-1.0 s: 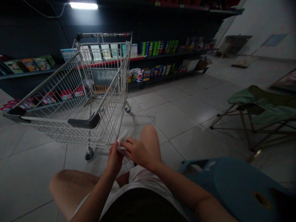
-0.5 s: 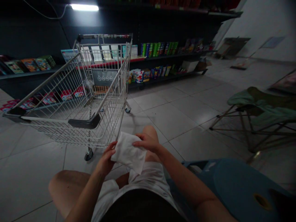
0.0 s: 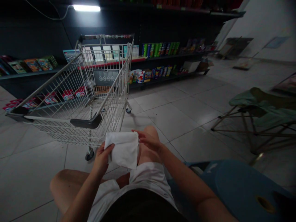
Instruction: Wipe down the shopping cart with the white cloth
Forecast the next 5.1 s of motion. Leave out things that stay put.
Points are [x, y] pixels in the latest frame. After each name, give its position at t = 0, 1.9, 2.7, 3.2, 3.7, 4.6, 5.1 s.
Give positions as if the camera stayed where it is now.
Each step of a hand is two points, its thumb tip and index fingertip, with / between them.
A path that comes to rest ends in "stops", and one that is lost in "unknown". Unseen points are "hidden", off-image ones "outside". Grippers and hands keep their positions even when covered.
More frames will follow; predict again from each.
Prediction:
white cloth: [123, 149] [134, 147] [78, 121] [80, 103] [79, 85] [97, 118] [106, 96]
metal shopping cart: [92, 97] [92, 97] [90, 96] [90, 98] [87, 97] [85, 94] [82, 93]
left hand: [114, 144]/[113, 140] [122, 155]/[124, 152] [87, 130]/[73, 111] [89, 130]/[73, 114] [85, 131]/[73, 126] [98, 125]/[88, 129] [88, 126]/[77, 134]
right hand: [140, 138]/[133, 132] [154, 151]/[127, 130] [80, 121]/[79, 123] [78, 107]/[78, 109] [77, 92]/[73, 87] [96, 125]/[92, 120] [99, 88]/[102, 92]

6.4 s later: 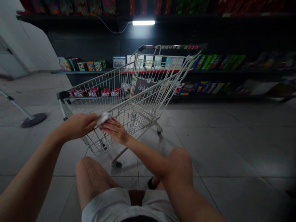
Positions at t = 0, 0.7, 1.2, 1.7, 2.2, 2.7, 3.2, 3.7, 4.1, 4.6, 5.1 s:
white cloth: [104, 119] [104, 145] [101, 136] [102, 113] [115, 111] [140, 87] [141, 98] [138, 109] [119, 131] [117, 137] [137, 130]
metal shopping cart: [126, 102] [120, 100] [119, 99] [119, 100] [119, 101] [119, 101] [120, 101] [120, 101] [119, 99] [120, 100] [117, 103]
left hand: [98, 122]/[93, 125] [90, 115]/[83, 122] [89, 114]/[82, 121] [89, 114]/[83, 121] [90, 115]/[83, 122] [92, 116]/[85, 122] [100, 106]/[96, 112] [109, 100]/[107, 104] [108, 101]/[105, 105] [113, 101]/[110, 104] [112, 102]/[108, 104]
right hand: [107, 133]/[100, 132] [105, 153]/[101, 154] [107, 136]/[102, 135] [111, 119]/[103, 119] [119, 121]/[112, 115] [139, 95]/[132, 86] [139, 109]/[139, 98] [135, 118]/[133, 109] [123, 136]/[117, 135] [121, 134]/[121, 130] [138, 128]/[142, 124]

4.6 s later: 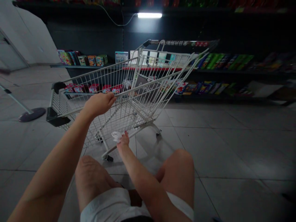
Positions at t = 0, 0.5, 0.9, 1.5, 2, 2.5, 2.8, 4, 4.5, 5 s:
white cloth: [118, 136] [138, 130] [144, 102] [155, 94] [159, 77] [163, 79] [146, 84] [138, 135] [155, 84] [222, 43]
metal shopping cart: [123, 99] [119, 101] [118, 103] [113, 106] [113, 104] [113, 106] [110, 105] [111, 104] [110, 101] [105, 100]
left hand: [115, 99]/[112, 102] [115, 100]/[110, 102] [113, 102]/[107, 104] [105, 106]/[99, 110] [104, 107]/[98, 110] [98, 109]/[92, 112] [87, 106]/[83, 111] [141, 88]/[133, 90] [132, 89]/[125, 91] [121, 91]/[113, 97]
right hand: [122, 133]/[122, 129] [139, 128]/[144, 123] [140, 112]/[145, 99] [154, 103]/[161, 88] [157, 94]/[153, 79] [165, 89]/[158, 76] [154, 95]/[148, 82] [139, 130]/[137, 132] [156, 99]/[151, 91] [205, 68]/[216, 44]

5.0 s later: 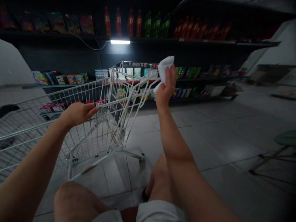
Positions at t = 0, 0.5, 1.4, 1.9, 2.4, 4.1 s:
white cloth: [164, 70] [160, 74] [114, 144] [119, 138] [128, 127] hidden
metal shopping cart: [83, 120] [82, 122] [86, 122] [84, 123] [83, 122] [71, 126]
left hand: [98, 110]/[92, 116] [107, 100]/[105, 101] [125, 102]/[121, 105] [124, 102]/[119, 105] [120, 105]/[114, 107] [79, 98]/[90, 111]
right hand: [160, 86]/[161, 71] [156, 91]/[155, 76] [121, 149]/[114, 145] unknown

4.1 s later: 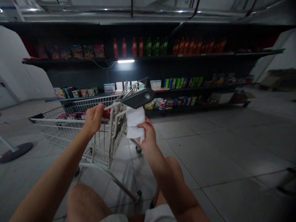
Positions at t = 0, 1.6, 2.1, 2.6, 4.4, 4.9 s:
white cloth: hidden hidden [109, 112] [96, 85] hidden [122, 121]
metal shopping cart: [95, 125] [111, 119] [113, 118] hidden [109, 117] [110, 121]
left hand: [102, 106]/[107, 115] [82, 97]/[89, 107] [79, 80]/[90, 75] unknown

